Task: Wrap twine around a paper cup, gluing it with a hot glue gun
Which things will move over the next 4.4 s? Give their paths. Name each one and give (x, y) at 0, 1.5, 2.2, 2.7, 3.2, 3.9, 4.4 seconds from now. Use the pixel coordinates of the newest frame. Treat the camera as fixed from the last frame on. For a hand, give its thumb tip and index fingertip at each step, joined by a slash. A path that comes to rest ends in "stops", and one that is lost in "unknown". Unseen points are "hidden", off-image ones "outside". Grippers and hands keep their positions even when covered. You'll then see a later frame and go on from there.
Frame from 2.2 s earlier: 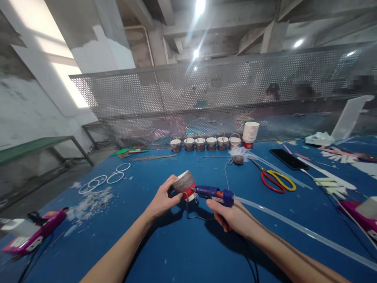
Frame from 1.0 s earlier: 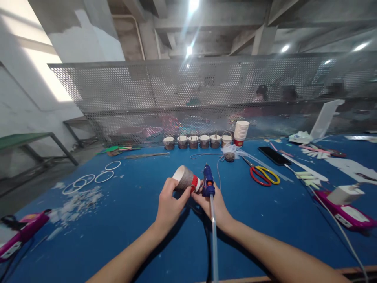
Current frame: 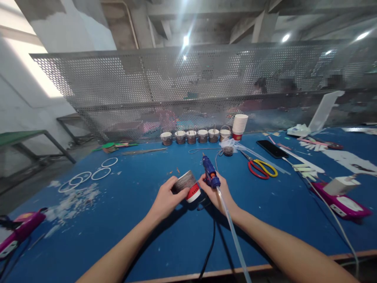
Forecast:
twine-wrapped red paper cup: (188, 186) (191, 186) (190, 185) (190, 188) (180, 178) (180, 173) (176, 171)
blue hot glue gun: (210, 173) (209, 174) (207, 176) (210, 173) (204, 181) (205, 183) (210, 180)
gray twine strand: (201, 201) (204, 205) (203, 206) (204, 204) (192, 200) hidden hidden
left hand: (187, 188)/(181, 191) (185, 188)/(186, 187) (187, 192)/(183, 191) (190, 195)/(184, 193) (183, 185)/(178, 187) (183, 179)/(181, 181) (179, 179)/(178, 176)
right hand: (200, 181)/(202, 181) (200, 184)/(202, 183) (198, 187)/(202, 185) (199, 181)/(203, 181) (192, 191)/(195, 188) (189, 194)/(196, 191) (197, 187)/(200, 187)

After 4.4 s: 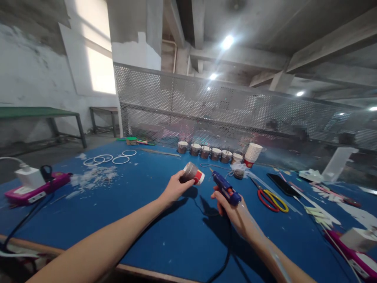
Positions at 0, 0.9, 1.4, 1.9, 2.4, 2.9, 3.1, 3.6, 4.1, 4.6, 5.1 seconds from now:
twine-wrapped red paper cup: (193, 174) (196, 185) (197, 186) (198, 187) (198, 188) (198, 188) (199, 188) (199, 186) (199, 184) (204, 186) (206, 191)
blue hot glue gun: (226, 189) (223, 192) (223, 195) (225, 198) (225, 201) (227, 200) (228, 197) (226, 202) (233, 192) (226, 192) (226, 191)
left hand: (195, 181)/(193, 179) (197, 189)/(192, 187) (196, 190)/(192, 189) (197, 192)/(193, 190) (198, 193)/(193, 192) (198, 194)/(193, 191) (198, 194)/(194, 191) (198, 193)/(196, 189) (199, 190)/(197, 188) (208, 191)/(204, 194) (210, 200)/(204, 201)
right hand: (214, 191)/(213, 195) (215, 194)/(222, 213) (215, 199)/(225, 214) (217, 200)/(228, 215) (216, 204)/(227, 217) (218, 202)/(229, 218) (219, 200)/(230, 217) (217, 204)/(225, 217) (223, 193)/(228, 210) (214, 198)/(217, 197) (216, 197)/(220, 196)

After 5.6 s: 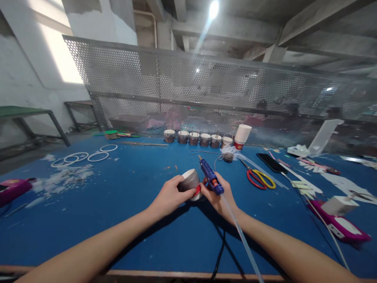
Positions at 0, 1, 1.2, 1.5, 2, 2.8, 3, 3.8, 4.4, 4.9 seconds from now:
twine-wrapped red paper cup: (191, 183) (191, 184) (190, 179) (194, 175) (189, 178) (181, 171) (181, 171) stops
blue hot glue gun: (211, 176) (217, 172) (213, 175) (213, 176) (209, 178) (209, 191) (210, 191) (208, 191) (209, 191) (213, 186)
gray twine strand: (202, 198) (205, 197) (202, 200) (198, 201) (196, 202) hidden hidden hidden hidden (194, 200)
left hand: (194, 190)/(187, 192) (191, 187)/(187, 188) (189, 186)/(189, 183) (190, 184)/(188, 175) (189, 184)/(180, 187) (181, 179)/(175, 178) (182, 179)/(175, 180) (181, 179)/(174, 181) (179, 179)/(174, 180) (179, 179)/(175, 178)
right hand: (201, 185)/(205, 184) (205, 176)/(207, 179) (200, 182)/(200, 178) (200, 185)/(203, 178) (200, 184)/(203, 181) (202, 195)/(206, 204) (202, 196)/(205, 203) (200, 195)/(207, 204) (202, 195)/(209, 205) (204, 190)/(214, 202)

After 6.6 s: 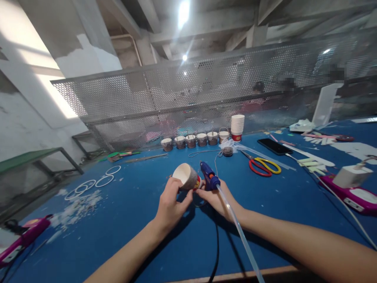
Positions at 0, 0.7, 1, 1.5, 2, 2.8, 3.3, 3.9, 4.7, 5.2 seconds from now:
twine-wrapped red paper cup: (187, 178) (187, 183) (191, 188) (192, 190) (193, 190) (194, 191) (192, 195) (192, 182) (191, 189) (193, 194)
blue hot glue gun: (210, 177) (213, 175) (213, 174) (211, 174) (211, 175) (212, 176) (211, 176) (224, 166) (204, 183) (206, 179)
left hand: (188, 189)/(185, 192) (188, 190)/(183, 193) (190, 195)/(182, 197) (190, 195)/(183, 196) (189, 196)/(186, 195) (188, 199)/(187, 196) (192, 192)/(184, 197) (189, 191)/(187, 188) (195, 194)/(191, 195) (194, 198)/(188, 195)
right hand: (195, 192)/(201, 187) (201, 185)/(203, 185) (202, 184)/(205, 184) (203, 185)/(206, 184) (203, 187)/(205, 185) (204, 188)/(205, 185) (203, 188)/(205, 187) (212, 171)/(213, 168) (199, 194)/(204, 192) (201, 190)/(204, 189)

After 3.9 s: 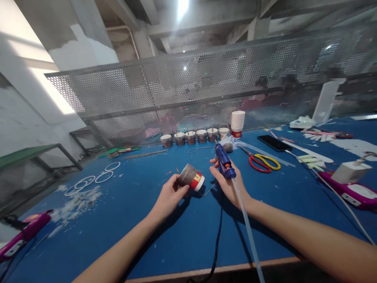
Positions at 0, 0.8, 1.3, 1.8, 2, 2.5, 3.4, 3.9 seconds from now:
twine-wrapped red paper cup: (192, 178) (191, 185) (193, 189) (196, 189) (199, 192) (190, 178) (201, 191) (175, 174)
blue hot glue gun: (224, 162) (204, 179) (206, 175) (209, 168) (221, 158) (212, 170) (224, 155) (228, 154)
gray twine strand: hidden hidden hidden (209, 191) (216, 181) (204, 190) (216, 178) (203, 181)
left hand: (189, 186)/(187, 184) (195, 189)/(191, 190) (194, 194)/(188, 190) (193, 199)/(186, 193) (192, 203)/(186, 197) (190, 185)/(188, 185) (195, 199)/(195, 196) (175, 182)/(182, 178)
right hand: (212, 167)/(213, 164) (199, 189)/(204, 187) (201, 186)/(204, 184) (204, 178)/(208, 177) (214, 167)/(217, 167) (201, 178)/(204, 175) (214, 164)/(219, 163) (216, 160)/(220, 161)

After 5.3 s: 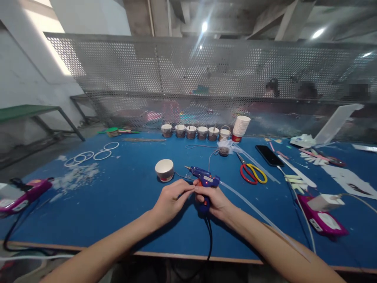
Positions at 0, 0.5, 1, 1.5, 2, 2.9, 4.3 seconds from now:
twine-wrapped red paper cup: (165, 171) (165, 171) (165, 171) (165, 171) (165, 171) (172, 173) (170, 179)
blue hot glue gun: (204, 179) (208, 177) (210, 173) (195, 163) (194, 168) (197, 164) (188, 171)
left hand: (192, 191)/(197, 193) (141, 175)/(139, 193) (76, 170)/(76, 166) (76, 170)/(84, 169) (87, 171)/(90, 169) (165, 178)/(169, 168) (169, 183)/(171, 176)
right hand: (193, 189)/(194, 184) (197, 188)/(197, 182) (197, 180)/(201, 177) (183, 171)/(186, 169) (184, 175)/(186, 174) (185, 169)/(185, 167) (181, 176)/(183, 175)

